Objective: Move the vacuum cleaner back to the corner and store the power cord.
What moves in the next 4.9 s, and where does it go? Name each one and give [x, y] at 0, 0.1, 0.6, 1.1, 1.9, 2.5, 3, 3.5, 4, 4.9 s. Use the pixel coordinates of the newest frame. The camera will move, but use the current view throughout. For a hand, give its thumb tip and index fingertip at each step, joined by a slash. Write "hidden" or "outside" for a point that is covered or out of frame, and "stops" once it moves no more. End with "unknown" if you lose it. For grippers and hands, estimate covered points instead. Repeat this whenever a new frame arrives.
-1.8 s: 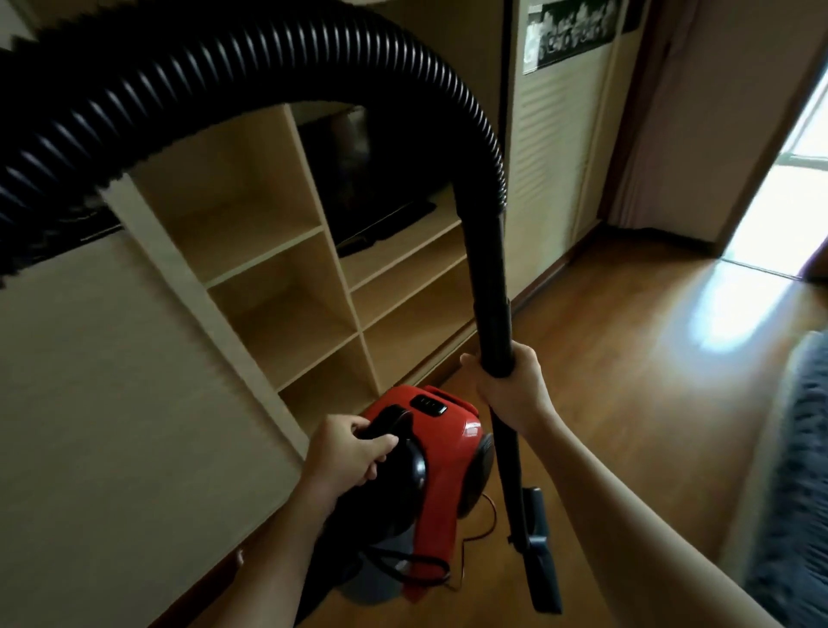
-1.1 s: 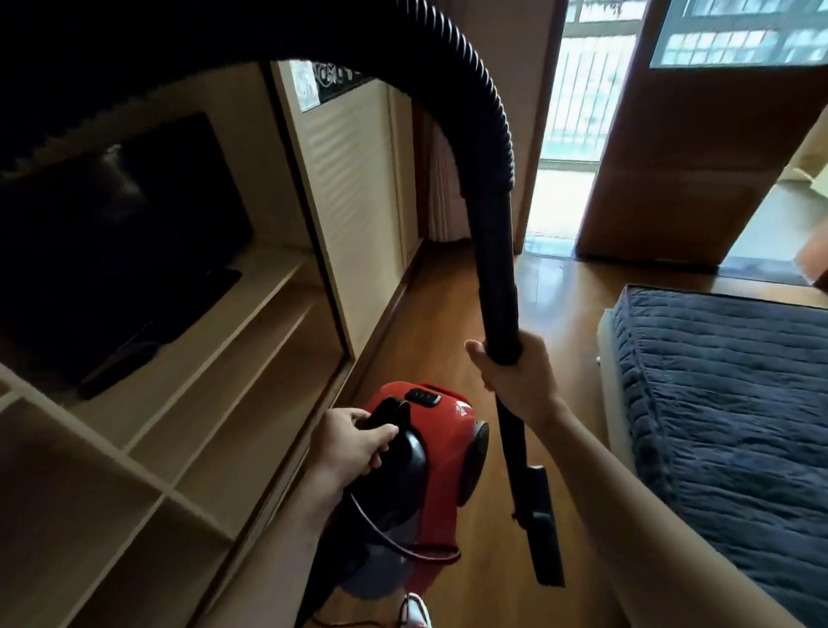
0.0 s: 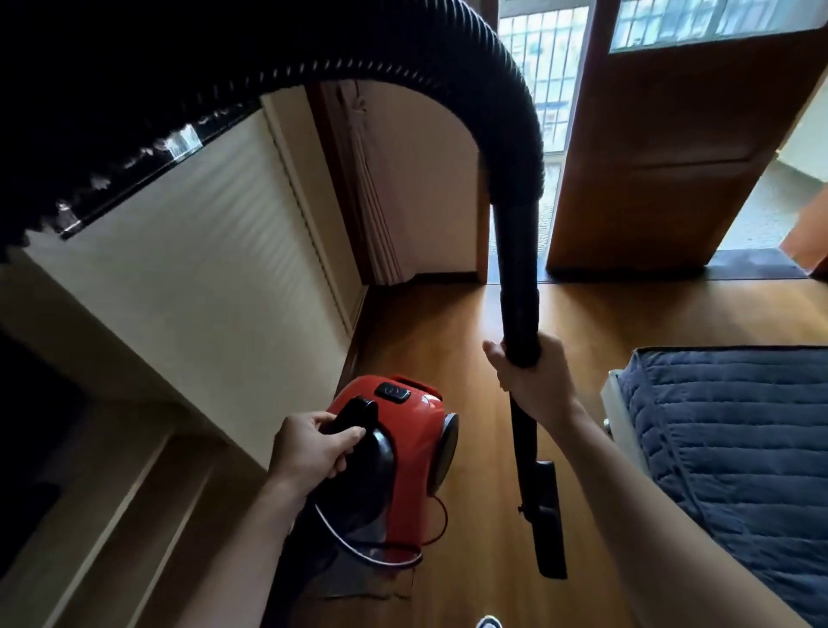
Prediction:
red and black vacuum cleaner body: [382, 469] [389, 426] [403, 307] [397, 222] [424, 175] [424, 202] [435, 260] [438, 288] stops
black vacuum wand with hose and floor nozzle: [521, 352] [519, 316] [491, 240] [469, 176] [481, 139] [471, 162] [460, 204] [453, 219] [443, 232] [441, 238]
black power cord with plug: [382, 563] [400, 470] [405, 265] [388, 161] [432, 130] [430, 172] [438, 241] [436, 271] [429, 279] [429, 277]
left hand: [362, 433]/[351, 448] [372, 394]/[363, 407] [388, 287]/[383, 297] [390, 213]/[387, 217] [417, 172]/[414, 174] [419, 203]/[419, 202] [431, 259]/[431, 259] [434, 283]/[433, 283] [433, 290]/[432, 290] [441, 298]/[442, 299]
right hand: [485, 344]/[501, 368] [486, 309]/[501, 331] [469, 241]/[477, 248] [453, 178]/[458, 182] [468, 140]/[475, 145] [460, 162]/[465, 166] [452, 206]/[456, 205] [446, 221]/[451, 222] [436, 234]/[439, 230] [433, 241]/[437, 238]

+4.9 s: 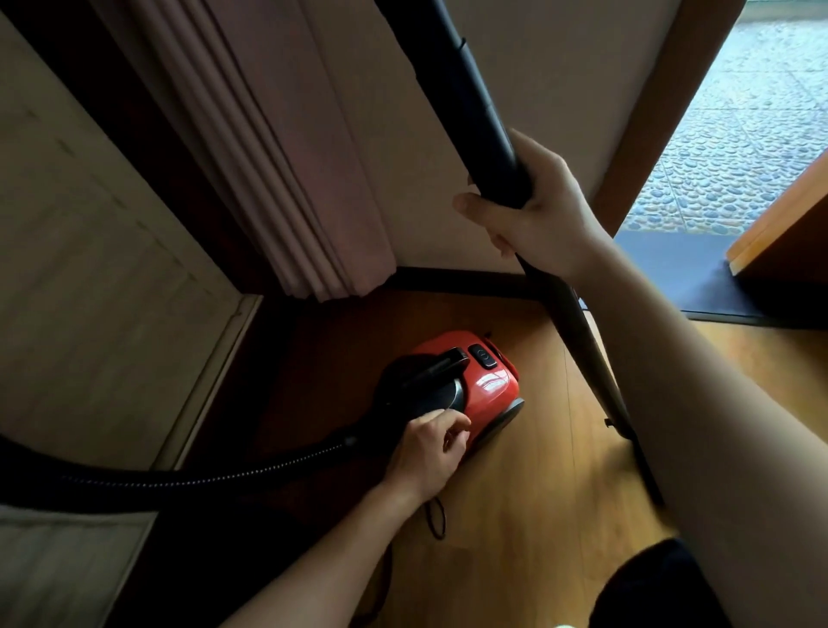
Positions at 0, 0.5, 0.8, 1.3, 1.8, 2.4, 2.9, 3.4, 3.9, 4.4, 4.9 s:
red and black vacuum cleaner body: [442, 391] [444, 396] [446, 399] [476, 422] [472, 413] [464, 418] [468, 429] [445, 449] [448, 433] [448, 433] [434, 436]
black vacuum wand with hose and floor nozzle: [507, 188] [506, 193] [506, 191] [532, 161] [528, 173] [520, 151] [522, 152] [554, 75] [535, 89] [516, 156] [524, 191]
black power cord with plug: [433, 531] [433, 531] [433, 531] [563, 402] [554, 389] [534, 440] [528, 484] [336, 364] stops
left hand: [466, 429]/[469, 424] [449, 387]/[431, 351] [457, 367]/[439, 365] [477, 409]/[476, 387] [478, 400]/[468, 379] [442, 361]/[408, 359] [469, 380]/[433, 365] [462, 417]/[441, 400] [559, 281]/[538, 245] [529, 215]/[527, 189] [444, 347]/[410, 332]
right hand: [458, 199]/[484, 184] [459, 205]/[490, 189] [460, 197]/[491, 184] [475, 165]/[513, 147] [489, 180]/[501, 159] [478, 163]/[514, 142] [479, 154]/[524, 142] [496, 69]/[544, 48] [477, 127]/[514, 104] [518, 286]/[513, 228] [500, 255]/[522, 250]

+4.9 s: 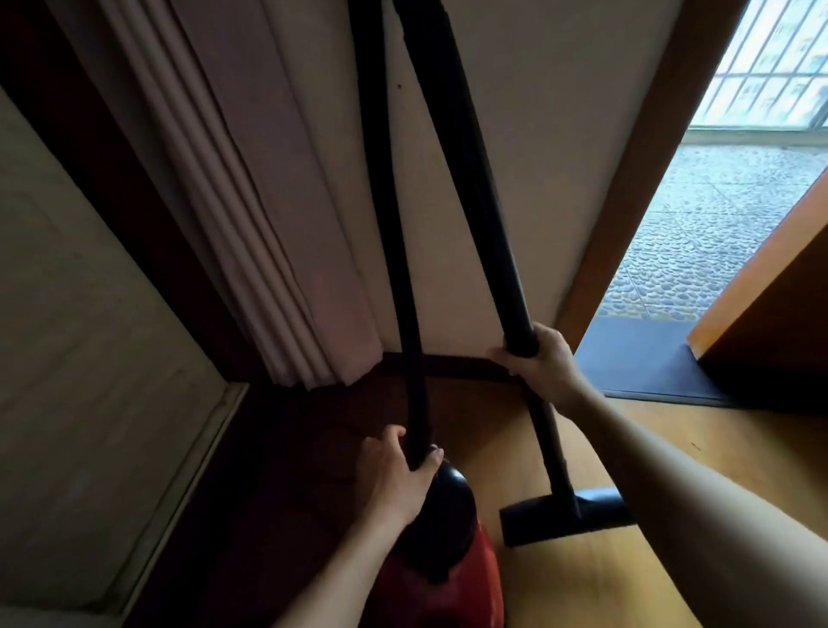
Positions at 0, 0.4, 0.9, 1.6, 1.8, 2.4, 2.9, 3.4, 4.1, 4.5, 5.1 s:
red and black vacuum cleaner body: [432, 550] [441, 570] [448, 549] stops
black vacuum wand with hose and floor nozzle: [511, 311] [488, 324] [514, 328] [509, 331] [509, 329] [498, 343] stops
black power cord with plug: [343, 486] [343, 486] [411, 427] [482, 423] [497, 429] [430, 449] [449, 441] [533, 445] [590, 482] [594, 499] [541, 510]
left hand: [439, 449]/[404, 431] [455, 496]/[446, 492] [428, 440]/[430, 453] [471, 425]/[473, 424] [476, 422]/[482, 426] [410, 457]/[423, 461] [428, 432]/[431, 440] [482, 412]/[477, 421] [459, 420]/[467, 413] [469, 406]/[469, 405] [436, 420]/[437, 407]
right hand: [489, 359]/[510, 355] [468, 323]/[491, 328] [483, 314]/[497, 317] [473, 316]/[484, 325] [470, 316]/[484, 324] [470, 348]/[477, 346] [488, 371]/[494, 344] [511, 405]/[505, 409] [522, 393]/[520, 402] [513, 421]/[513, 430] [495, 446]/[494, 451]

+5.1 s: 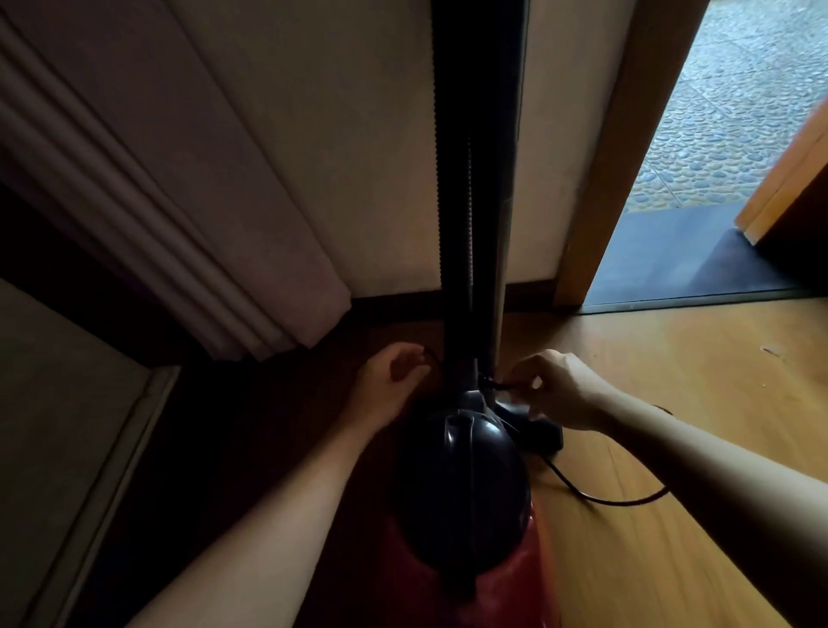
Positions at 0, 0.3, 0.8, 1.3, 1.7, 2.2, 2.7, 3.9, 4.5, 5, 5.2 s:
black vacuum wand with hose and floor nozzle: [492, 218] [492, 218] [492, 218] [492, 218] [469, 180] [455, 189] [463, 204] [454, 202] [461, 317] stops
black power cord with plug: [621, 502] [610, 497] [420, 355] [337, 391] [198, 473] [203, 546] [187, 589] [187, 589] [187, 589] outside outside
left hand: [426, 371]/[426, 354] [437, 380]/[442, 357] [407, 370]/[405, 352] [185, 295]/[195, 282] [102, 381]/[112, 362] [136, 490]/[165, 470] [344, 543]/[350, 535] [500, 514]/[465, 476] [415, 523]/[403, 510] outside outside
right hand: [512, 393]/[512, 399] [493, 384]/[484, 375] [505, 370]/[492, 360] [486, 290]/[511, 258] [447, 266]/[466, 239] [438, 265]/[457, 238] [435, 257]/[449, 228] [431, 263]/[457, 223] [428, 408]/[447, 351] outside outside

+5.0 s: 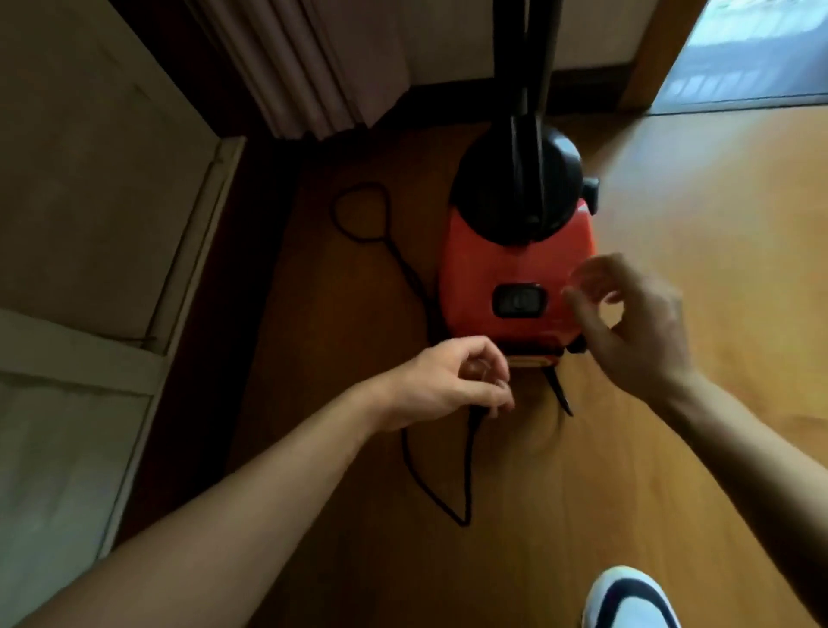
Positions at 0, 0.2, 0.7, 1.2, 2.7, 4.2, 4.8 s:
black power cord with plug: [420, 466] [444, 500] [452, 478] [462, 467] [454, 476] [449, 475] [474, 440]
left hand: [509, 396]/[508, 382] [524, 433]/[530, 409] [517, 329]/[516, 271] [490, 352]/[512, 276] [471, 349]/[513, 277] [434, 326]/[507, 276] [437, 343]/[458, 296]
right hand: [572, 287]/[578, 281] [576, 360]/[583, 347] [550, 386]/[556, 400] [609, 356]/[598, 377] [595, 345]/[585, 364] [566, 363]/[555, 391] [545, 368]/[554, 390]

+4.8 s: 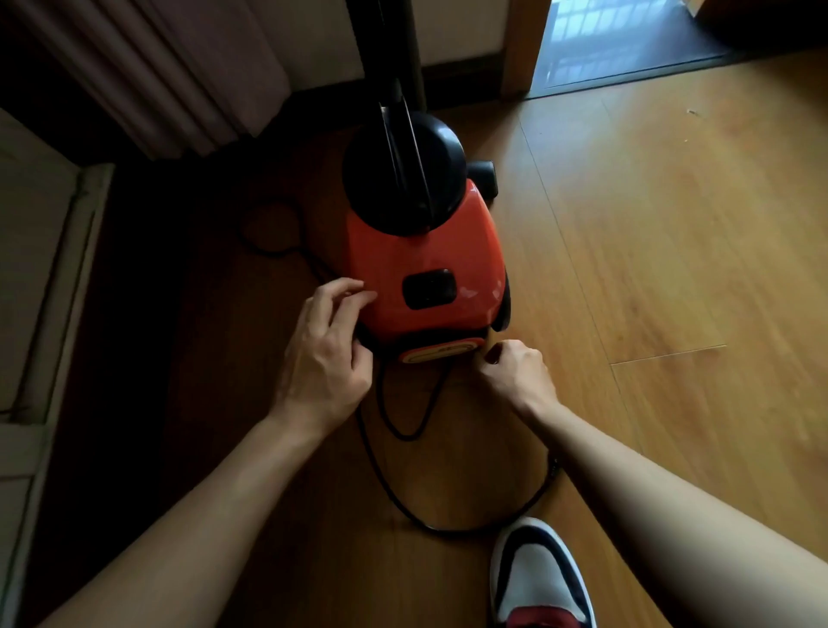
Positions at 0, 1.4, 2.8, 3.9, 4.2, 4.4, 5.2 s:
red and black vacuum cleaner body: [420, 238] [427, 238] [413, 223] stops
black power cord with plug: [401, 440] [411, 437] [400, 390] [333, 394] [348, 380] [364, 381] [341, 413]
left hand: [355, 347]/[368, 295] [448, 197]/[430, 184] [427, 155]/[415, 141] [382, 351]/[391, 241] [384, 347]/[390, 242] [385, 346]/[391, 241] [391, 302]/[397, 237]
right hand: [473, 351]/[487, 372] [461, 367]/[469, 370] [428, 409]/[429, 388] [376, 381]/[369, 393] [463, 353]/[469, 357] [503, 324]/[520, 340] [359, 353]/[349, 350]

